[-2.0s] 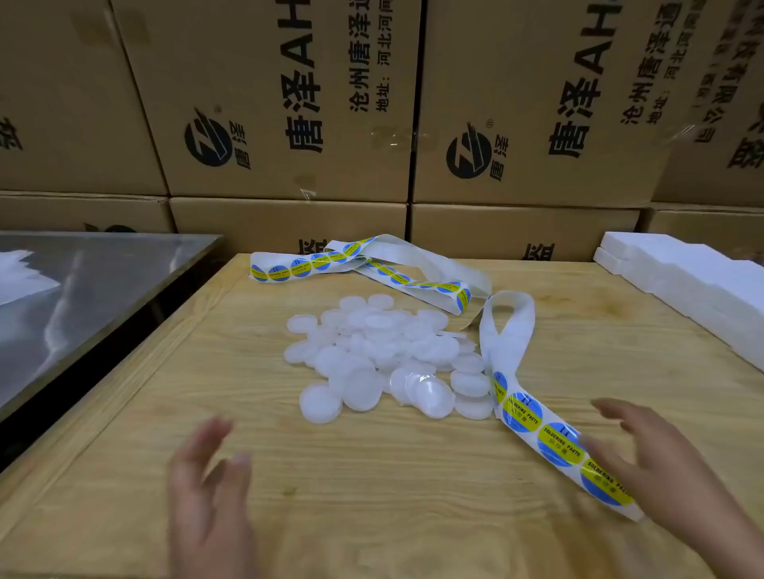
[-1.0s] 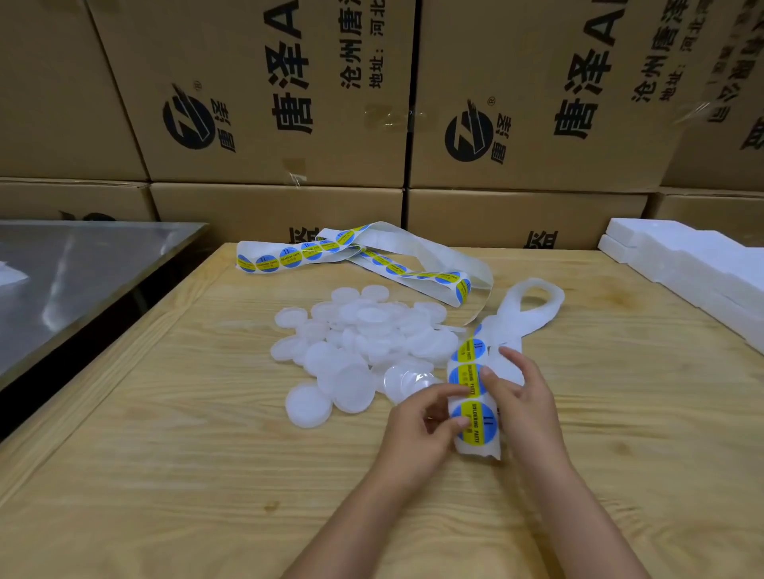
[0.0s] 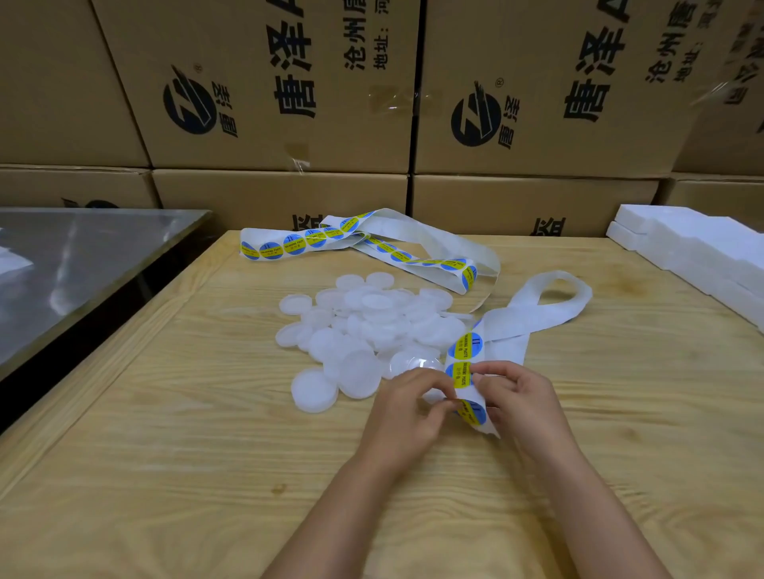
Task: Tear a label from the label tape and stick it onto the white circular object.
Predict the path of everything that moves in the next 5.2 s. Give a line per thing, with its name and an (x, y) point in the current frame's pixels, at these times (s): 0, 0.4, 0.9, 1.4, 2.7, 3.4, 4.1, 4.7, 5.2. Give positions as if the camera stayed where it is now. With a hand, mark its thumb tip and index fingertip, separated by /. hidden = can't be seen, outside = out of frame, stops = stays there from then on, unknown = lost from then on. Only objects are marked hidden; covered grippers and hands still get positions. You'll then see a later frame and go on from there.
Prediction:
round blue-yellow label: (470, 412) (432, 373) (417, 364) (459, 348) (436, 367) (429, 377) (427, 376) (434, 381) (418, 371)
white round plastic lid: (412, 364) (412, 364) (410, 367) (408, 369) (425, 375) (428, 380) (427, 379) (435, 382) (418, 372)
round blue-yellow label: (460, 375) (482, 383) stops
left hand: (455, 399)/(453, 397) (421, 386)/(412, 382) (405, 371)/(399, 366) (427, 408)/(434, 399) (405, 365)/(421, 372) (409, 368)/(424, 376) (409, 372)/(420, 378) (412, 373)/(424, 380) (396, 362)/(412, 373)
right hand: (474, 382)/(465, 374) (495, 392)/(488, 385) (427, 362)/(430, 365) (471, 347)/(472, 354) (450, 356)/(444, 370) (441, 362)/(442, 368) (441, 365)/(441, 370) (422, 359)/(447, 368) (424, 368)/(435, 356)

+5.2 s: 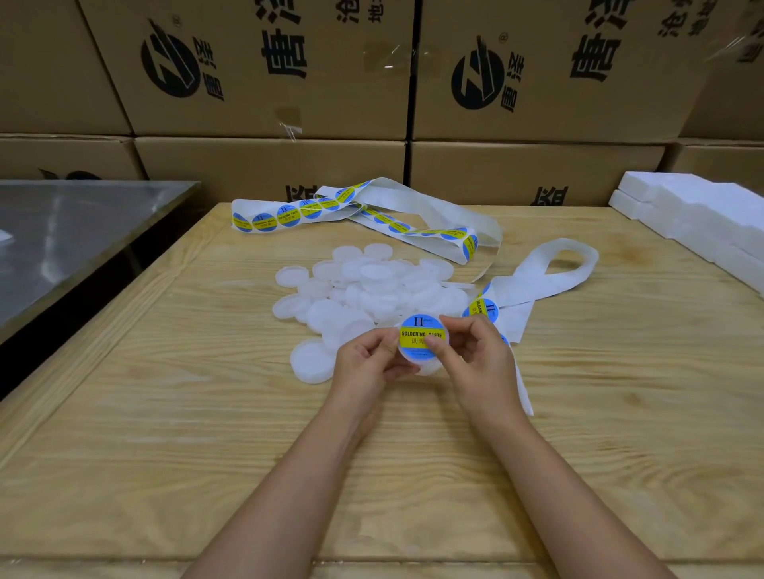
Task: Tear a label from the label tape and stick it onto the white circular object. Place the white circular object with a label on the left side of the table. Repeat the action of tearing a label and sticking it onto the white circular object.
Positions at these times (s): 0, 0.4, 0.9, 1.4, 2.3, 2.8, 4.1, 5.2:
round blue-yellow label: (421, 338) (429, 342) (282, 268) (208, 286) (216, 288) stops
white round plastic lid: (421, 339) (429, 343) (282, 270) (208, 288) (216, 290) stops
round blue-yellow label: (489, 348) (489, 348) (489, 348) (496, 351) (485, 357) (476, 362) (437, 330) (449, 299)
round blue-yellow label: (481, 312) (481, 312) (481, 312) (488, 310) (478, 319) (469, 328) (473, 310) (473, 310)
left hand: (397, 332)/(415, 342) (403, 333)/(421, 340) (273, 281)/(280, 281) (192, 293)/(193, 290) (455, 345)/(449, 319) (476, 367)/(465, 341) (420, 332)/(415, 332) (443, 355)/(412, 302)
right hand: (426, 337)/(438, 324) (441, 326)/(444, 329) (484, 327)/(510, 304) (505, 336)/(512, 312) (492, 346)/(478, 317) (476, 327)/(464, 326) (451, 322)/(453, 334) (444, 333)/(456, 305)

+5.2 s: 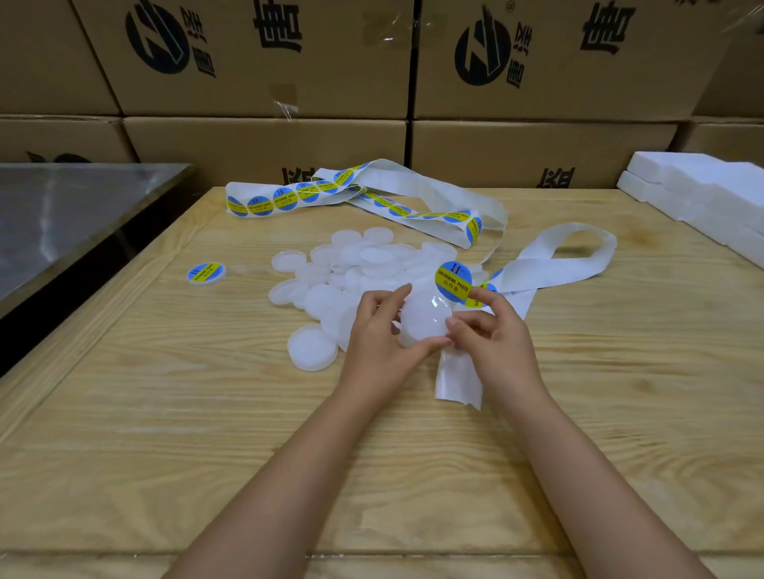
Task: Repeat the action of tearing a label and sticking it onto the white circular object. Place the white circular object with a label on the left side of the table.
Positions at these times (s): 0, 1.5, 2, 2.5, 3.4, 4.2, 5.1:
white label tape with blue-yellow stickers: (507, 282) (507, 282) (507, 282) (507, 282) (507, 282) (503, 288) (496, 292)
round blue-yellow label: (454, 282) (437, 318) (436, 317) (435, 315) (437, 309) (364, 263) (206, 297)
white round plastic lid: (426, 318) (435, 322) (434, 321) (435, 317) (437, 311) (364, 264) (206, 299)
round blue-yellow label: (480, 295) (480, 295) (480, 295) (480, 295) hidden (483, 308) (473, 313)
left hand: (447, 341)/(414, 285) (418, 317)/(429, 318) (418, 314)/(427, 321) (420, 317)/(424, 320) (415, 309)/(422, 308) (339, 262)/(342, 262) (247, 266)/(252, 246)
right hand: (447, 318)/(460, 289) (450, 314)/(448, 322) (448, 313)/(448, 324) (448, 308)/(474, 265) (422, 319)/(454, 300) (491, 303)/(503, 302) (488, 309)/(489, 330)

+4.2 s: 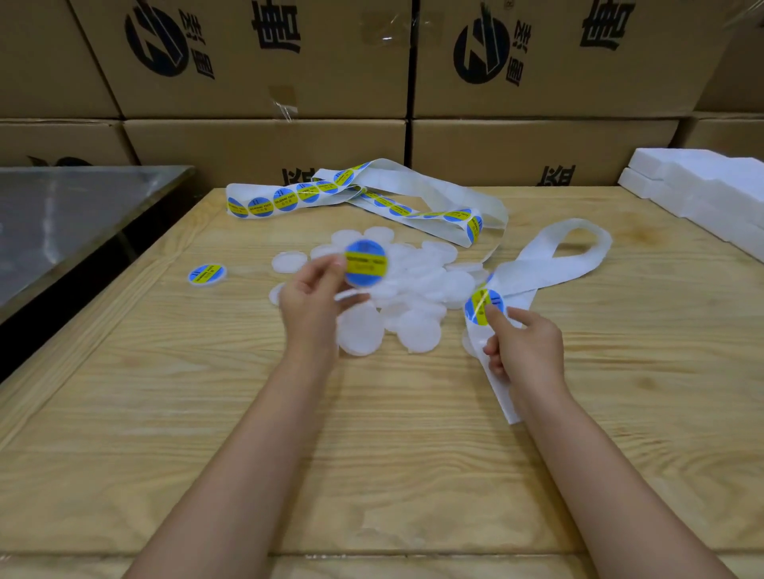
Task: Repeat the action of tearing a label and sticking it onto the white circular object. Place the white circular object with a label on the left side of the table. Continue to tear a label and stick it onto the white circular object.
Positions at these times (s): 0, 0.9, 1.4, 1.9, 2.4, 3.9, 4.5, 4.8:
white label tape with blue-yellow stickers: (504, 286) (496, 291) (495, 300) (502, 309) (503, 307) (543, 345) stops
round blue-yellow label: (364, 263) (207, 298) stops
white round plastic lid: (364, 264) (207, 301) stops
round blue-yellow label: (483, 307) (474, 313) (459, 328) (454, 342) (458, 346) (446, 289) (458, 255) (435, 304)
white round plastic lid: (419, 332) (419, 332) hidden hidden hidden (419, 318) (432, 314) (425, 313)
left hand: (339, 262)/(342, 262) (247, 268)/(253, 247) (469, 331)/(458, 305) (466, 344)/(454, 327) (445, 332)/(441, 331) (438, 333)/(408, 297) (406, 316)/(411, 302) (402, 312)/(404, 302)
right hand: (492, 302)/(505, 301) (489, 308)/(490, 329) (475, 305)/(502, 341) (461, 310)/(457, 325) (466, 309)/(462, 322) (463, 303)/(460, 299) (455, 297)/(465, 273) (449, 301)/(446, 309)

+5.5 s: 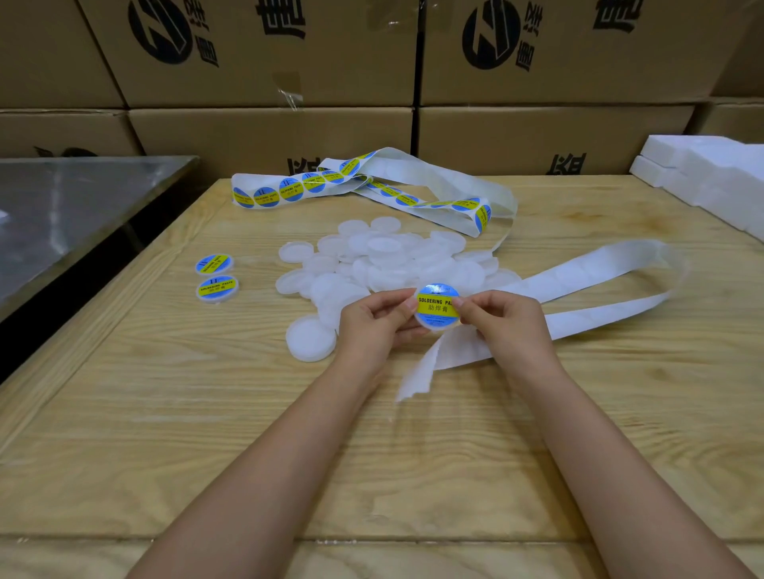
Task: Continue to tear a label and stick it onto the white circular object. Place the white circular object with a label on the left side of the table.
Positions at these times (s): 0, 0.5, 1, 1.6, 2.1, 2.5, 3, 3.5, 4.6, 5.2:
white label tape with blue-yellow stickers: (563, 322) (563, 322) (563, 322) (563, 322) (563, 322) (563, 322) (563, 322) (549, 345) (538, 331) (474, 302)
round blue-yellow label: (437, 304) (439, 304) (440, 302) (443, 301) (447, 295) (431, 293) (380, 262) (204, 287) (213, 300) (213, 300)
white round plastic lid: (437, 308) (439, 307) (440, 305) (443, 302) (447, 296) (431, 295) (380, 263) (204, 290) (213, 302) (213, 302)
left hand: (415, 300)/(421, 293) (416, 303)/(420, 297) (421, 301)/(422, 295) (421, 300)/(426, 291) (423, 297)/(425, 287) (404, 288)/(414, 281) (353, 260)/(357, 256) (178, 292)/(180, 283) (533, 381)/(516, 316) (481, 330)/(483, 303)
right hand: (452, 297)/(459, 315) (452, 298)/(457, 311) (455, 298)/(462, 309) (462, 284)/(463, 297) (427, 290)/(459, 286) (449, 290)/(453, 290) (494, 277)/(486, 281) (529, 300)/(572, 306) (568, 287)/(582, 230) (511, 284)/(506, 266)

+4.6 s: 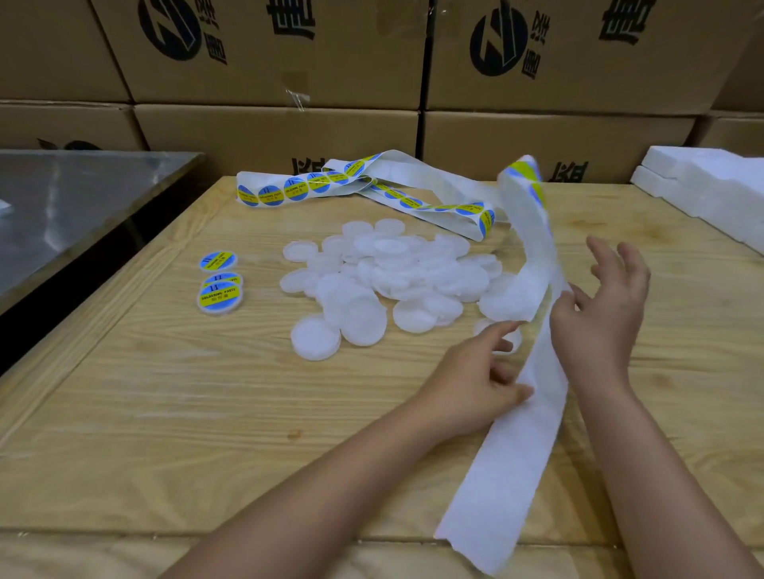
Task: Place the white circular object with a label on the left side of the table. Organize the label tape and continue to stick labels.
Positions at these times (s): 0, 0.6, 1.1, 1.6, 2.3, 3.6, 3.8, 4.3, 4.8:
white label tape with blue-yellow stickers: (548, 334) (484, 305) (535, 298) (514, 313) (503, 316) (507, 317) (502, 318) (484, 328) (484, 328)
round blue-yellow label: hidden (516, 391) (539, 338) (525, 351) (518, 373) (513, 372) (504, 367) (443, 304) (445, 299)
left hand: (537, 385)/(521, 321) (486, 333)/(488, 307) (555, 360)/(537, 327) (507, 335)/(485, 314) (513, 367)/(506, 336) (502, 360)/(497, 362) (504, 359)/(491, 356) (433, 306)/(430, 307) (376, 318)/(369, 278)
right hand: (573, 293)/(588, 236) (516, 288)/(512, 270) (543, 276)/(547, 272) (517, 292)/(519, 285) (522, 292)/(525, 271) (531, 275)/(490, 293) (534, 281)/(496, 293) (462, 301)/(459, 305) (462, 300)/(462, 311)

